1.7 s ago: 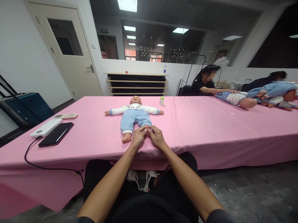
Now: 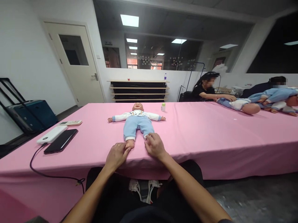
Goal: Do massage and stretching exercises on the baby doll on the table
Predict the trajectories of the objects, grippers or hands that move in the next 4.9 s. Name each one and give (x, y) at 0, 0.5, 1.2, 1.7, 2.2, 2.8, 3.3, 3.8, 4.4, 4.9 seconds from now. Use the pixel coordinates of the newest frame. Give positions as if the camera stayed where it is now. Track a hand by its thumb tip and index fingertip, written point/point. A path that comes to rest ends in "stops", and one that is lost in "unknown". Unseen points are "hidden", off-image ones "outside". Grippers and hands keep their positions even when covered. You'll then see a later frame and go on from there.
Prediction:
left hand: (130, 149)/(129, 147) (126, 141)/(125, 138) (128, 140)/(128, 135) (128, 139)/(128, 136) (127, 139)/(128, 137) (128, 141)/(126, 140) stops
right hand: (146, 143)/(145, 137) (128, 142)/(124, 136) (130, 138)/(128, 136) (130, 139)/(127, 136) (128, 142)/(126, 137) (130, 138)/(127, 135) stops

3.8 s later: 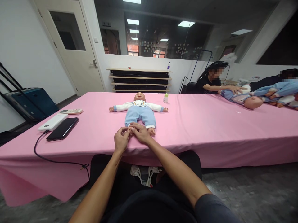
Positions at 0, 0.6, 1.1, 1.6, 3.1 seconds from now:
right hand: (133, 128)/(129, 126) (133, 129)/(129, 126) (133, 129)/(129, 126) (133, 128)/(129, 126) (136, 128)/(135, 129)

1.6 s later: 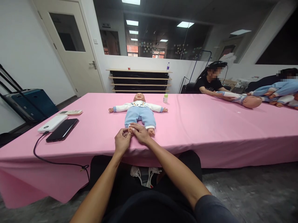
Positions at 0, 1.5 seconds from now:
right hand: (132, 129)/(129, 126) (135, 129)/(134, 130)

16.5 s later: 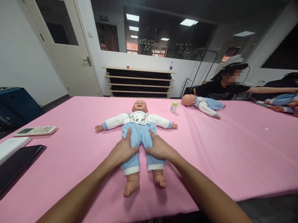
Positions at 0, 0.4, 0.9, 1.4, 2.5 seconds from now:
left hand: (136, 145)/(129, 128) (135, 136)/(126, 122) (140, 147)/(140, 131) (138, 144)/(136, 131) (136, 140)/(130, 126)
right hand: (148, 149)/(150, 130) (148, 143)/(156, 124) (144, 151)/(145, 132) (143, 151)/(144, 133) (148, 141)/(152, 128)

